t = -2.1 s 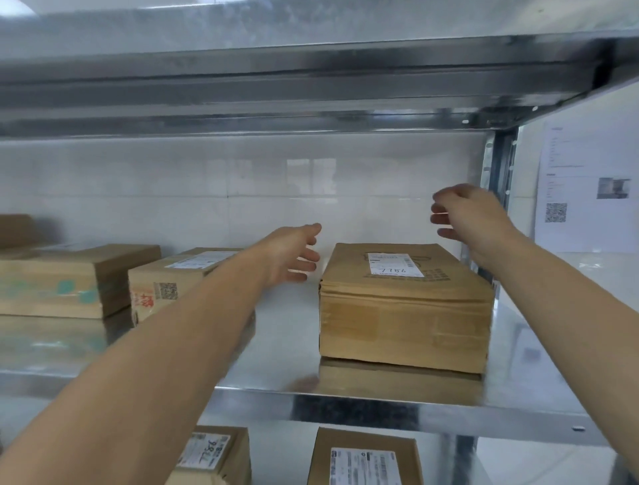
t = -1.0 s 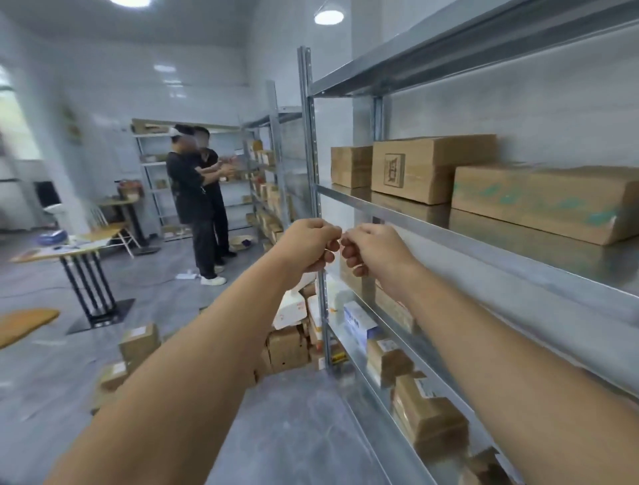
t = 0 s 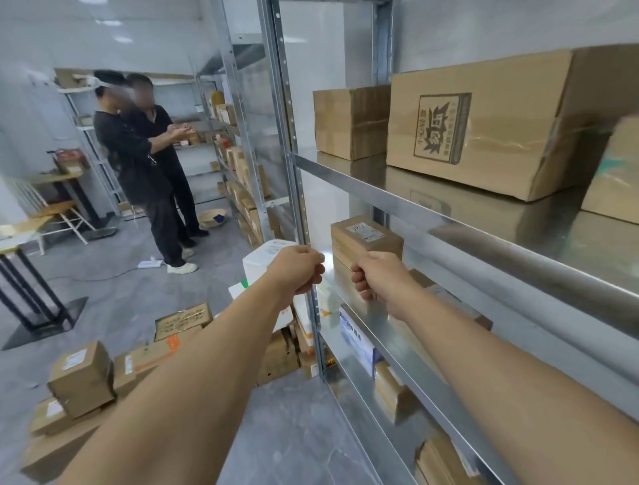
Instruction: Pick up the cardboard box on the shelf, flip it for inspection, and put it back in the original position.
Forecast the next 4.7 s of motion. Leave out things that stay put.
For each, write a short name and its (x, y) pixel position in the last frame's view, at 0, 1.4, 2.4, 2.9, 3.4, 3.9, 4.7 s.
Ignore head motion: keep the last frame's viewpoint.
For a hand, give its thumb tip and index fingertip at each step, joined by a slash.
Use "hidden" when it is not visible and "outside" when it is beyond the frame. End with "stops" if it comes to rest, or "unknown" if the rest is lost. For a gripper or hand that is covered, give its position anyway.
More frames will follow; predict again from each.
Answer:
small taped cardboard box with white label and blue FuLuWa print: (366, 243) (366, 243) (359, 247) (354, 244) (354, 243) (349, 239) (349, 238)
left hand: (319, 258)/(323, 263) (334, 218)/(332, 216) (345, 217)/(347, 227) (334, 210)/(342, 227) (335, 211)/(342, 225) (328, 202)/(337, 219) (330, 206)/(336, 219)
right hand: (361, 267)/(354, 270) (383, 240)/(388, 246) (380, 254)/(382, 262) (375, 252)/(380, 256) (375, 249)/(378, 252) (381, 245)/(373, 248) (374, 238)/(372, 240)

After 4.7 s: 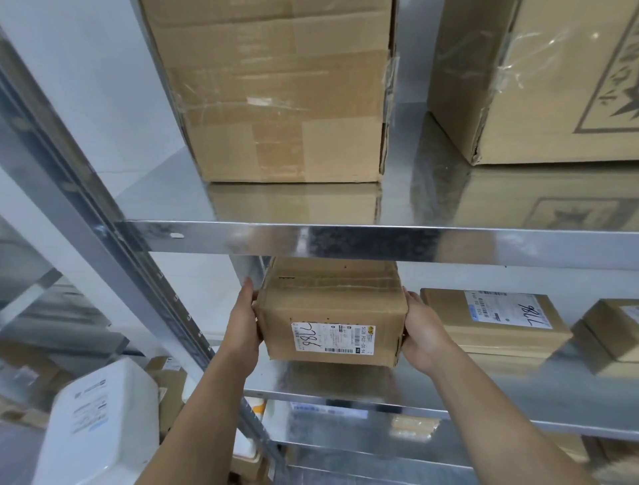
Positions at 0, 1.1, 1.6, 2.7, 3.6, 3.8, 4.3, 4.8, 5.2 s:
small taped cardboard box with white label and blue FuLuWa print: (332, 312) (329, 310) (329, 312) (329, 315) (331, 326) (331, 327) (335, 324) (329, 330) (321, 334)
left hand: (250, 280)/(277, 295) (257, 290)/(278, 291) (256, 289)/(278, 291) (253, 289)/(271, 292) (267, 289)/(281, 294) (271, 301)/(282, 300) (259, 285)/(279, 290) (256, 306)/(282, 317) (262, 312)/(283, 319)
right hand: (392, 289)/(382, 293) (382, 295)/(366, 296) (386, 296)/(369, 304) (392, 298)/(381, 295) (382, 284)/(374, 292) (380, 294)/(374, 296) (385, 297)/(376, 297) (391, 316)/(373, 318) (381, 327)/(378, 309)

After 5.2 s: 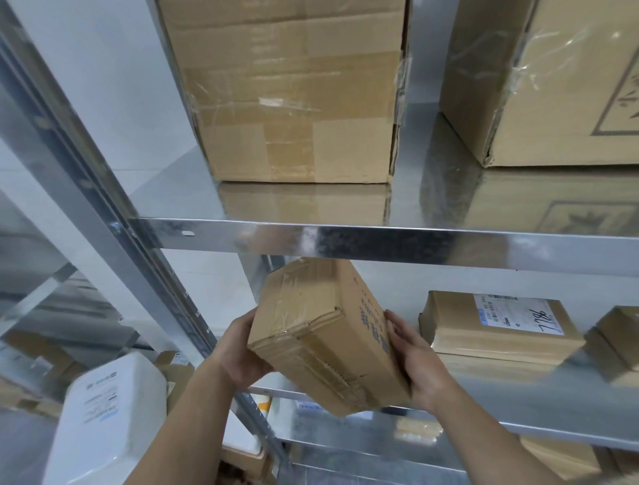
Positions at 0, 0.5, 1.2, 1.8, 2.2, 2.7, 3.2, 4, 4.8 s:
small taped cardboard box with white label and blue FuLuWa print: (327, 334) (329, 334) (325, 326) (333, 351) (329, 341) (330, 339) (333, 334) (333, 342) (338, 336)
left hand: (270, 310)/(290, 318) (285, 295)/(309, 318) (278, 289)/(304, 303) (298, 298)/(319, 311) (288, 323)/(305, 297) (292, 331)/(308, 297) (287, 333)/(302, 291) (277, 292)/(300, 299) (296, 292)/(303, 289)
right hand: (388, 328)/(385, 310) (369, 320)/(354, 325) (370, 321)/(366, 299) (375, 287)/(356, 303) (367, 308)/(357, 297) (367, 311)/(359, 297) (379, 299)/(365, 290) (386, 293)/(368, 294) (387, 285)/(363, 302)

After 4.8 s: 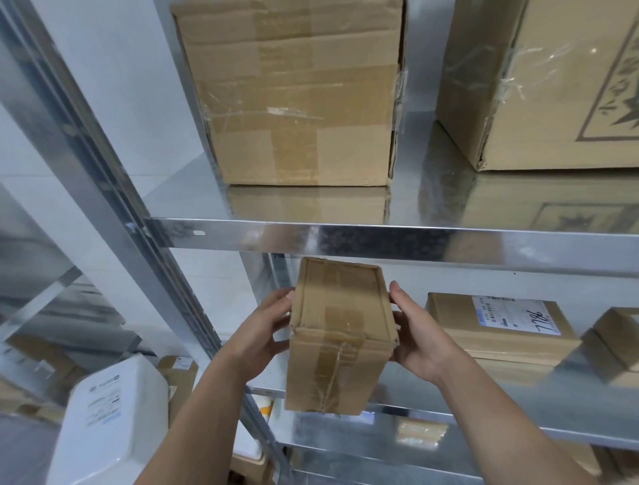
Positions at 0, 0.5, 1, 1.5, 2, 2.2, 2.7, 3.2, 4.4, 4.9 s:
small taped cardboard box with white label and blue FuLuWa print: (339, 335) (336, 325) (331, 328) (333, 323) (333, 323) (332, 323) (336, 322) (335, 313) (338, 328) (338, 328)
left hand: (299, 292)/(306, 289) (269, 289)/(270, 283) (272, 308)/(280, 315) (285, 304)/(280, 313) (287, 307)/(282, 314) (287, 306)/(281, 314) (285, 303)/(281, 314) (266, 277)/(286, 292) (294, 301)/(291, 315) (294, 301)/(291, 315)
right hand: (387, 285)/(364, 302) (404, 309)/(389, 305) (390, 329)/(380, 317) (371, 305)/(373, 318) (374, 307)/(377, 316) (373, 307)/(378, 316) (382, 291)/(374, 312) (395, 275)/(380, 293) (372, 305)/(374, 311) (374, 307)/(375, 314)

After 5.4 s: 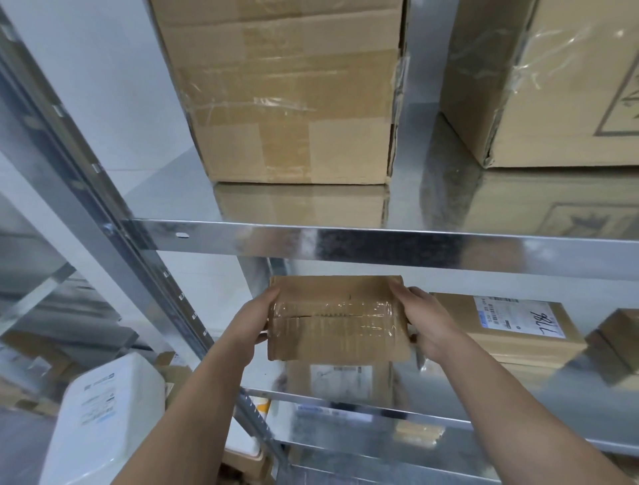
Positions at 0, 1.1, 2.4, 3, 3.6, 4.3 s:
small taped cardboard box with white label and blue FuLuWa print: (338, 320) (337, 325) (329, 323) (322, 324) stops
left hand: (278, 284)/(289, 302) (292, 311)/(290, 315) (264, 309)/(274, 315) (280, 284)/(290, 289) (295, 278)/(298, 281) (303, 279)/(307, 283)
right hand: (388, 275)/(385, 295) (367, 309)/(380, 303) (381, 319)/(391, 300) (371, 321)/(369, 310) (364, 287)/(355, 283) (345, 281)/(348, 286)

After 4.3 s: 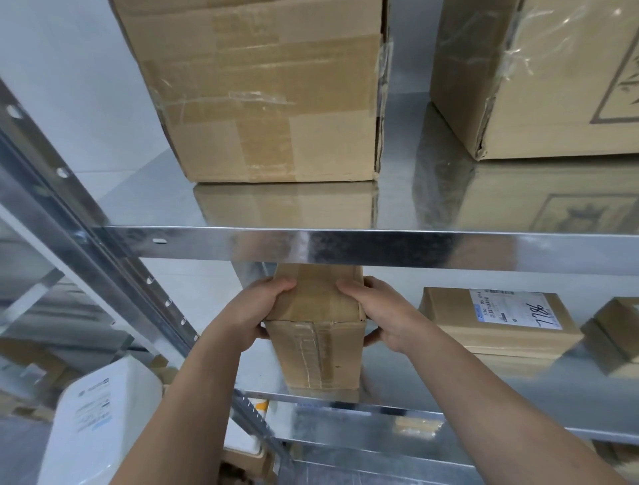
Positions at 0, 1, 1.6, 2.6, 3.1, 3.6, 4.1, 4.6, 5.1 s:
small taped cardboard box with white label and blue FuLuWa print: (318, 324) (318, 325) (317, 313) (324, 343) (324, 340) (323, 341) (320, 328) (316, 319) (317, 323)
left hand: (294, 279)/(300, 283) (296, 279)/(301, 281) (271, 258)/(282, 280) (312, 311)/(304, 318) (305, 316)/(305, 317) (306, 316)/(306, 316) (303, 304)/(299, 292) (258, 265)/(286, 273) (290, 283)/(296, 287)
right hand: (337, 280)/(341, 285) (340, 282)/(340, 288) (355, 254)/(344, 272) (329, 312)/(346, 309) (329, 313)/(336, 309) (327, 315)/(332, 310) (346, 282)/(348, 289) (369, 255)/(354, 268) (336, 277)/(344, 276)

